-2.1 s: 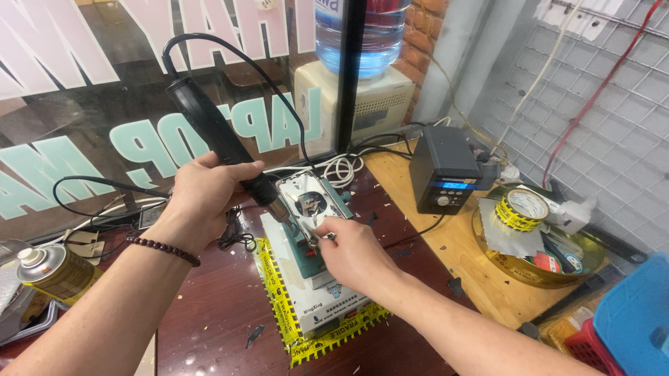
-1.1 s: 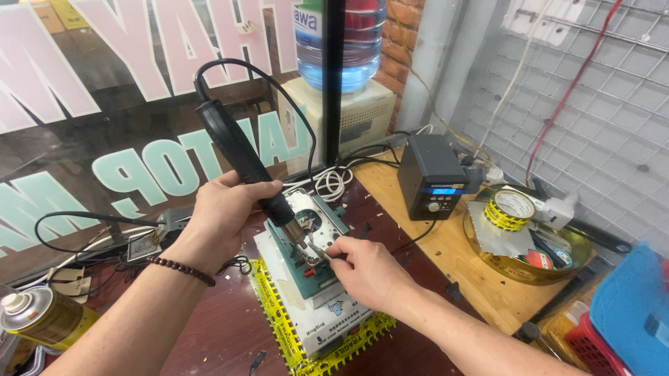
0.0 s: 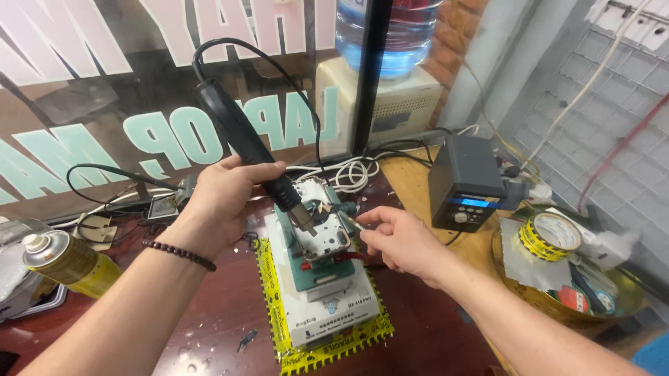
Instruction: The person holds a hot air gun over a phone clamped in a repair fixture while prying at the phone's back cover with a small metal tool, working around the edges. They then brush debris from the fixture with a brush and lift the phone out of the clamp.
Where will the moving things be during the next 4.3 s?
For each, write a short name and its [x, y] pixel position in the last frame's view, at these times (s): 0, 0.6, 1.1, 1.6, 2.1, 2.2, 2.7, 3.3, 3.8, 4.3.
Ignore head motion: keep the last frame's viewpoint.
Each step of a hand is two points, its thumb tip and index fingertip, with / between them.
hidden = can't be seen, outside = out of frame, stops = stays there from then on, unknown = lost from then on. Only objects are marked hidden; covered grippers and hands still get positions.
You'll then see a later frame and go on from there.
black hot air gun: [252, 151] [249, 153] [245, 149] [234, 148] [235, 149] [238, 150] [241, 145] [265, 164] [263, 160] [261, 158]
slim metal pry tool: [361, 228] [384, 228] [375, 231] [377, 205] [369, 198] [368, 198] [378, 229] [375, 211] [378, 236] [397, 161]
left hand: [279, 170]/[275, 167] [276, 168]/[271, 165] [272, 162]/[270, 161] [260, 164]/[257, 162] [261, 162]/[258, 161] [264, 162]/[261, 161] [267, 158]/[264, 157] [289, 177]/[286, 174] [290, 174]/[286, 171] [285, 162]/[281, 162]
right hand: [365, 237]/[359, 224] [359, 243]/[373, 248] [361, 246]/[369, 253] [364, 214]/[369, 226] [354, 205]/[360, 217] [354, 206]/[360, 218] [364, 241]/[365, 243] [378, 220]/[372, 204] [373, 242]/[366, 244] [392, 172]/[382, 172]

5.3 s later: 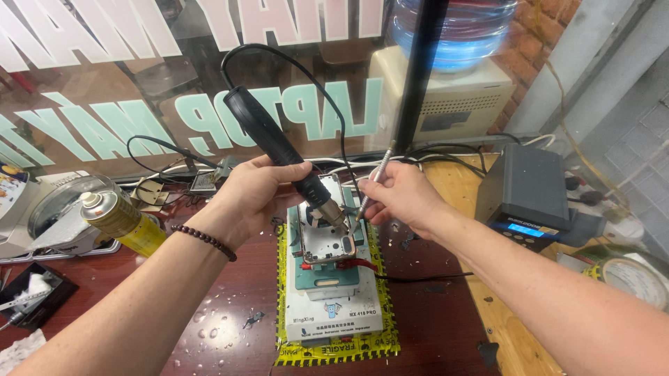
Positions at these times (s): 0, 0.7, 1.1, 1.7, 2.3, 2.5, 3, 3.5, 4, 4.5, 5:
black hot air gun: [284, 155] [291, 151] [286, 142] [295, 150] [306, 149] [309, 147] [311, 147] [310, 145] [305, 144] [313, 144] [315, 143]
slim metal pry tool: [374, 182] [371, 196] [389, 182] [377, 185] [371, 189] [371, 191] [381, 189] [369, 180] [374, 182] [378, 186] [372, 184]
left hand: [305, 166]/[303, 164] [311, 163]/[308, 161] [307, 157]/[305, 154] [314, 166]/[312, 161] [324, 165]/[324, 162] [327, 163]/[325, 160] [327, 163]/[327, 160] [326, 159]/[327, 157] [323, 160]/[321, 158] [334, 161]/[332, 158] [332, 162]/[332, 158]
right hand: [363, 184]/[367, 190] [356, 198]/[362, 203] [379, 180]/[379, 183] [367, 183]/[369, 187] [360, 188]/[366, 192] [359, 188]/[364, 193] [365, 190]/[364, 195] [355, 185]/[357, 187] [359, 187]/[362, 189] [365, 188]/[365, 195] [358, 189]/[360, 192]

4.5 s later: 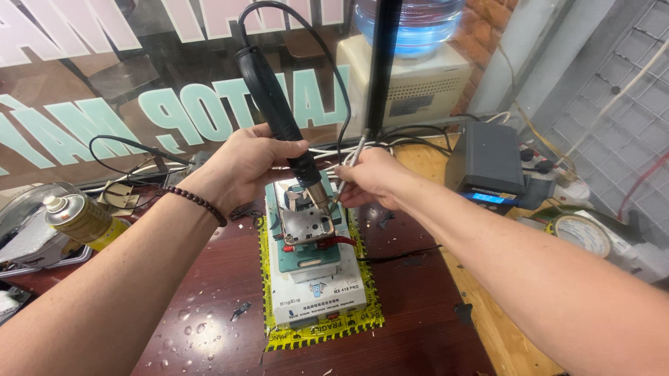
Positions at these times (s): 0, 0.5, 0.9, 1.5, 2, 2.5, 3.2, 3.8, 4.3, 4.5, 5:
black hot air gun: [284, 127] [286, 126] [286, 127] [284, 127] [278, 125] [281, 123] [282, 127] [279, 129] [280, 133] [275, 147] [264, 158]
slim metal pry tool: [350, 167] [344, 164] [346, 169] [350, 175] [338, 160] [330, 163] [358, 169] [356, 165] [368, 176] [370, 181] [389, 179]
left hand: [305, 142]/[303, 140] [304, 144]/[303, 140] [305, 144]/[305, 140] [303, 145]/[303, 141] [298, 141]/[298, 138] [299, 138]/[299, 136] [301, 142]/[301, 140] [297, 146]/[297, 143] [296, 145]/[295, 144] [291, 157]/[291, 155] [279, 167]/[279, 163]
right hand: [338, 170]/[338, 177] [331, 170]/[333, 174] [334, 171]/[336, 176] [338, 174]/[340, 179] [326, 168]/[328, 173] [319, 169]/[322, 170] [342, 172]/[342, 181] [342, 168]/[342, 178] [353, 178]/[352, 190] [357, 184]/[355, 190] [380, 169]/[374, 183]

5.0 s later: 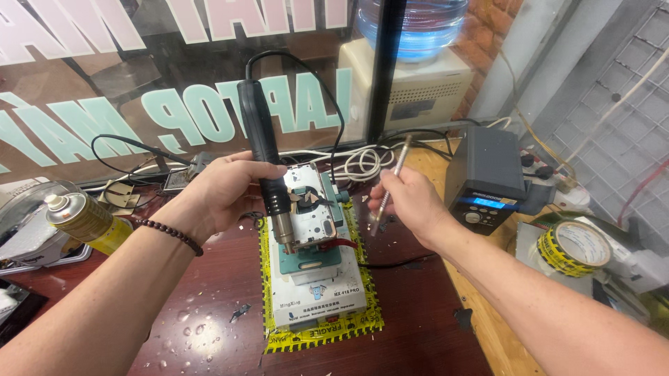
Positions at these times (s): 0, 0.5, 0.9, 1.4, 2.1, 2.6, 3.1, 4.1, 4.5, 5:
black hot air gun: [267, 161] [253, 166] [245, 168] [222, 172] [247, 149] [257, 148] [272, 138] [268, 112] [278, 109] [284, 104]
slim metal pry tool: [391, 184] [365, 234] [369, 191] [319, 155] [369, 211] [363, 235] [367, 229] [388, 167] [390, 175] [385, 185]
teal phone clamp fixture: [309, 249] [309, 249] [311, 247] [312, 235] [311, 240] [309, 246] stops
left hand: [281, 170]/[282, 166] [266, 175]/[264, 175] [256, 177]/[257, 176] [236, 181]/[239, 178] [259, 154]/[265, 153] [269, 153]/[275, 154] [286, 145]/[287, 145] [288, 120]/[282, 124] [300, 118]/[295, 119] [306, 116]/[302, 116]
right hand: [382, 174]/[375, 187] [352, 251]/[362, 247] [352, 207]/[352, 215] [317, 170]/[321, 171] [359, 226]/[360, 232] [350, 247]/[373, 253] [352, 236]/[372, 245] [376, 160]/[372, 165] [377, 168]/[370, 172] [368, 179]/[362, 179]

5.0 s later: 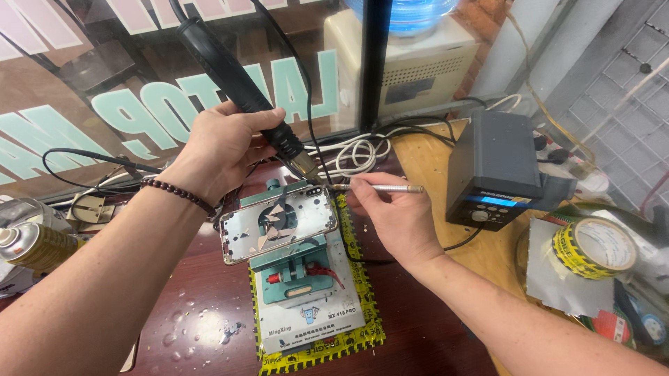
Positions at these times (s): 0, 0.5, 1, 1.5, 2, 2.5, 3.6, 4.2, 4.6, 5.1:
slim metal pry tool: [378, 188] [377, 186] [381, 179] [380, 182] [377, 185] [377, 185] [379, 183] [369, 177] [378, 178] [381, 180]

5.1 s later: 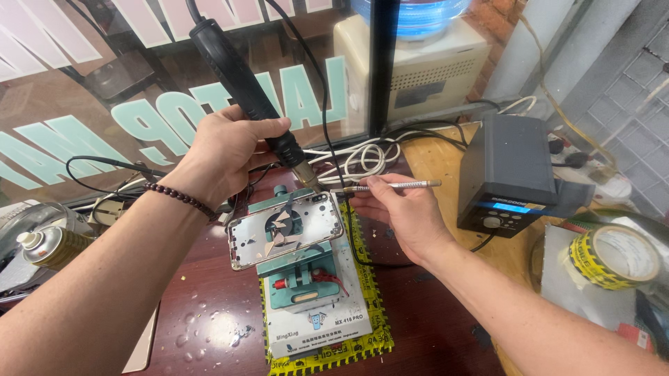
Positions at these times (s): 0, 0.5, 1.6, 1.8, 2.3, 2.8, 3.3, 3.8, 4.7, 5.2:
slim metal pry tool: [389, 186] [387, 186] [376, 179] [376, 178] [358, 182] [384, 166] [385, 172] [375, 176] [392, 172] [392, 175]
right hand: [373, 180]/[361, 183] [371, 181]/[359, 184] [368, 171]/[359, 178] [367, 170]/[360, 178] [353, 175]/[344, 179] [367, 163]/[364, 168] [370, 168]/[366, 175] [361, 174]/[355, 178] [382, 167]/[374, 167] [382, 172]/[377, 175]

